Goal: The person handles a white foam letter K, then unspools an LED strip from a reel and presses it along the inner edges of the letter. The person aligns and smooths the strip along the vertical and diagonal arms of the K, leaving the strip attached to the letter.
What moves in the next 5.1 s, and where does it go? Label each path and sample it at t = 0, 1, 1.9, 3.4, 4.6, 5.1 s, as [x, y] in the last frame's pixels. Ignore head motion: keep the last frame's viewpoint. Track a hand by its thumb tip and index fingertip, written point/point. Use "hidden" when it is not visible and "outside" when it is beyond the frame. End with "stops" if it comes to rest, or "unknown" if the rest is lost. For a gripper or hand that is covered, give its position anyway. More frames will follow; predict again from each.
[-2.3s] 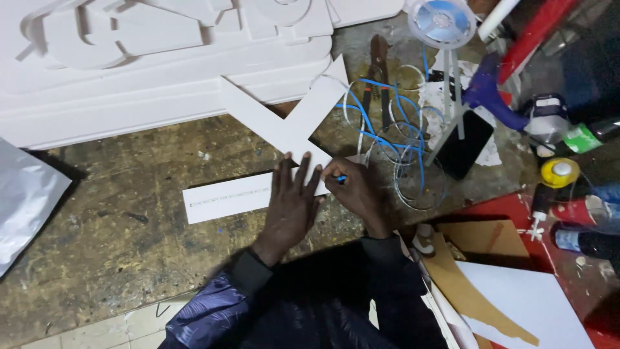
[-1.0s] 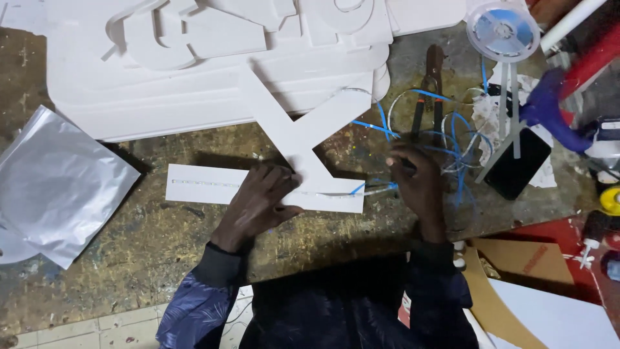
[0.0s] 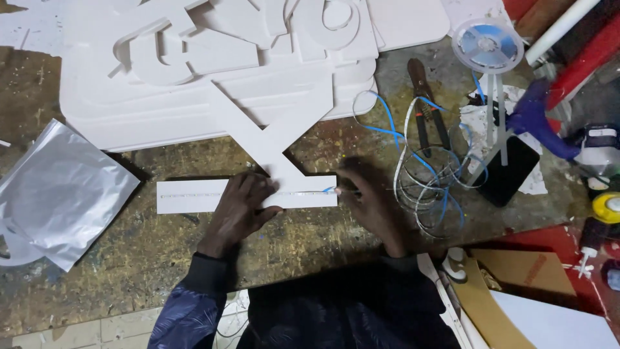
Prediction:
left hand: [283, 208]/[280, 188] [303, 207]/[304, 194] [331, 226]/[311, 189] [338, 196]/[340, 190] [333, 193]/[335, 193] [329, 193]/[338, 188]
right hand: [340, 184]/[335, 170] [346, 187]/[344, 182] [425, 185]/[431, 160] [356, 192]/[352, 190] [350, 183]/[349, 179] [337, 179]/[336, 178]

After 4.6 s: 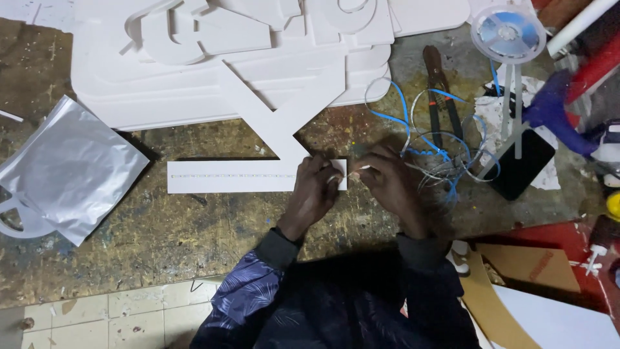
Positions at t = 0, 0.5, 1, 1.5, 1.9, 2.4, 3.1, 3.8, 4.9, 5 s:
LED strip with blue backing: [426, 153] [425, 153] [425, 150] [423, 151] [418, 156] [418, 153] [416, 154] [407, 151] [365, 131] [364, 132]
left hand: [338, 182]/[340, 182] [335, 182]/[344, 177] [331, 186]/[346, 177] [335, 188]/[344, 181] [336, 184]/[341, 179] [336, 161]/[325, 149] [342, 156]/[332, 157] [301, 153]/[285, 150] [219, 105]/[196, 82] [264, 132]/[265, 115]
right hand: [356, 172]/[355, 169] [343, 168]/[342, 167] [332, 162]/[330, 163] [332, 152]/[327, 150] [343, 181]/[343, 177] stops

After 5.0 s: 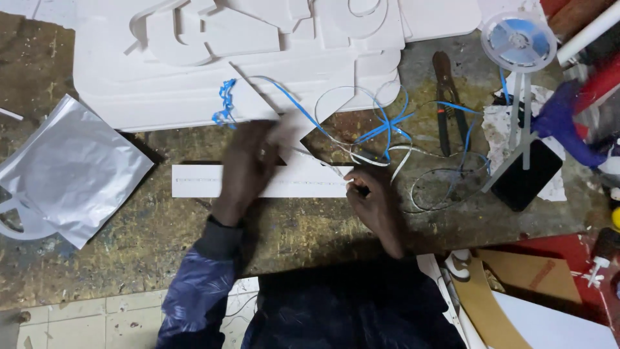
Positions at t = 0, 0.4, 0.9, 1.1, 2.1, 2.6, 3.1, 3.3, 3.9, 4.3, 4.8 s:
white foam letter K: [288, 144] [288, 144] [288, 144] [288, 144] [288, 144] [288, 144] [288, 144] [288, 144] [309, 179] [320, 188] [319, 187]
LED strip with blue backing: [373, 139] [378, 138] [378, 140] [378, 137] [378, 137] [376, 138] [375, 137] [375, 136] [384, 147] stops
left hand: [272, 139]/[273, 122] [326, 175]/[325, 169] [350, 173]/[344, 169] [334, 166]/[328, 163] [318, 170]/[308, 169] [298, 169]/[293, 168] [303, 164]/[293, 167] [302, 165]/[293, 167] [335, 191]/[326, 194] [323, 194]/[321, 193] [327, 200]/[324, 201]
right hand: [350, 187]/[348, 180] [354, 186]/[347, 176] [352, 188]/[347, 181] [348, 189]/[344, 184] [350, 187]/[344, 184] [352, 189]/[337, 182] [327, 194]/[307, 178] [318, 188]/[302, 174] [358, 207]/[344, 199] [364, 216]/[353, 209] [344, 208]/[338, 204]

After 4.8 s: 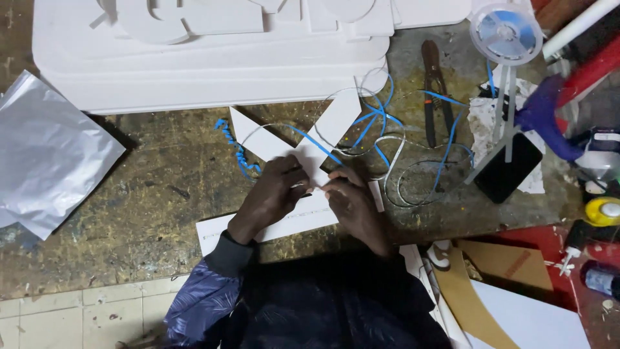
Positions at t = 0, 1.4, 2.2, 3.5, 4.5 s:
left hand: [311, 189]/[308, 190] [310, 180]/[306, 181] [311, 179]/[308, 177] [220, 117]/[229, 102] [275, 178]/[288, 150]
right hand: [328, 198]/[322, 193] [329, 196]/[327, 192] [333, 199]/[317, 190] [350, 171]/[347, 170] [342, 178]/[339, 169]

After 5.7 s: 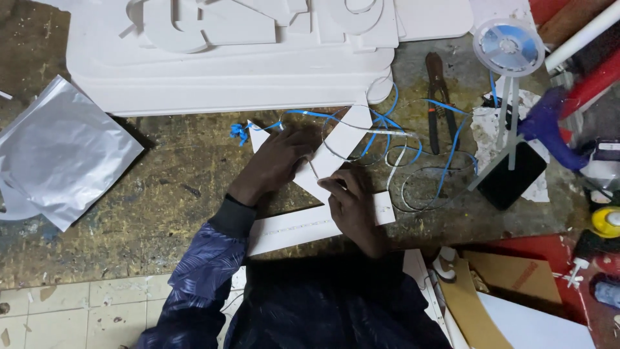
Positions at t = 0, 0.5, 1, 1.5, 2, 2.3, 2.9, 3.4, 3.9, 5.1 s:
white foam letter K: [317, 186] [317, 186] [317, 186] [317, 186] [317, 186] [316, 182] [314, 184] [294, 173] [250, 176] [241, 177]
LED strip with blue backing: [387, 147] [386, 145] [387, 144] [388, 143] [392, 145] [393, 139] [410, 129] [409, 129] [400, 149] [381, 152]
left hand: [308, 161]/[312, 158] [307, 166]/[329, 159] [316, 168]/[329, 164] [326, 168]/[336, 163] [356, 118]/[371, 112] [349, 139]/[355, 115] [335, 160]/[328, 133] [328, 177]/[338, 138] [281, 187]/[303, 156] [254, 197]/[258, 176]
right hand: [333, 191]/[318, 185] [334, 193]/[314, 181] [327, 195]/[312, 183] [328, 196]/[311, 180] [330, 190]/[318, 172] [350, 175]/[348, 157] [478, 126]/[493, 104] [357, 161]/[359, 152] [323, 177]/[326, 175] [293, 194]/[285, 183]

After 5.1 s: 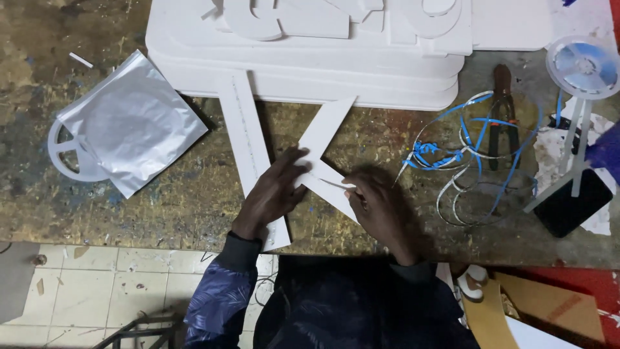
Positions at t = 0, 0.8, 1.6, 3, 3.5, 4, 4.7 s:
white foam letter K: [298, 167] [310, 172] [314, 169] stops
LED strip with blue backing: [450, 160] [454, 164] [461, 168] [463, 168] [466, 169] [467, 161] [471, 164]
left hand: [306, 188]/[313, 169] [319, 191]/[326, 171] [335, 200]/[337, 172] [365, 234]/[369, 205] [372, 250]/[380, 214] [374, 255]/[380, 220] [383, 226]/[376, 225]
right hand: [349, 191]/[344, 179] [361, 203]/[346, 197] [377, 217]/[365, 203] [387, 230]/[387, 217] [397, 225]/[398, 220] [395, 220]/[404, 226] [399, 220]/[403, 221]

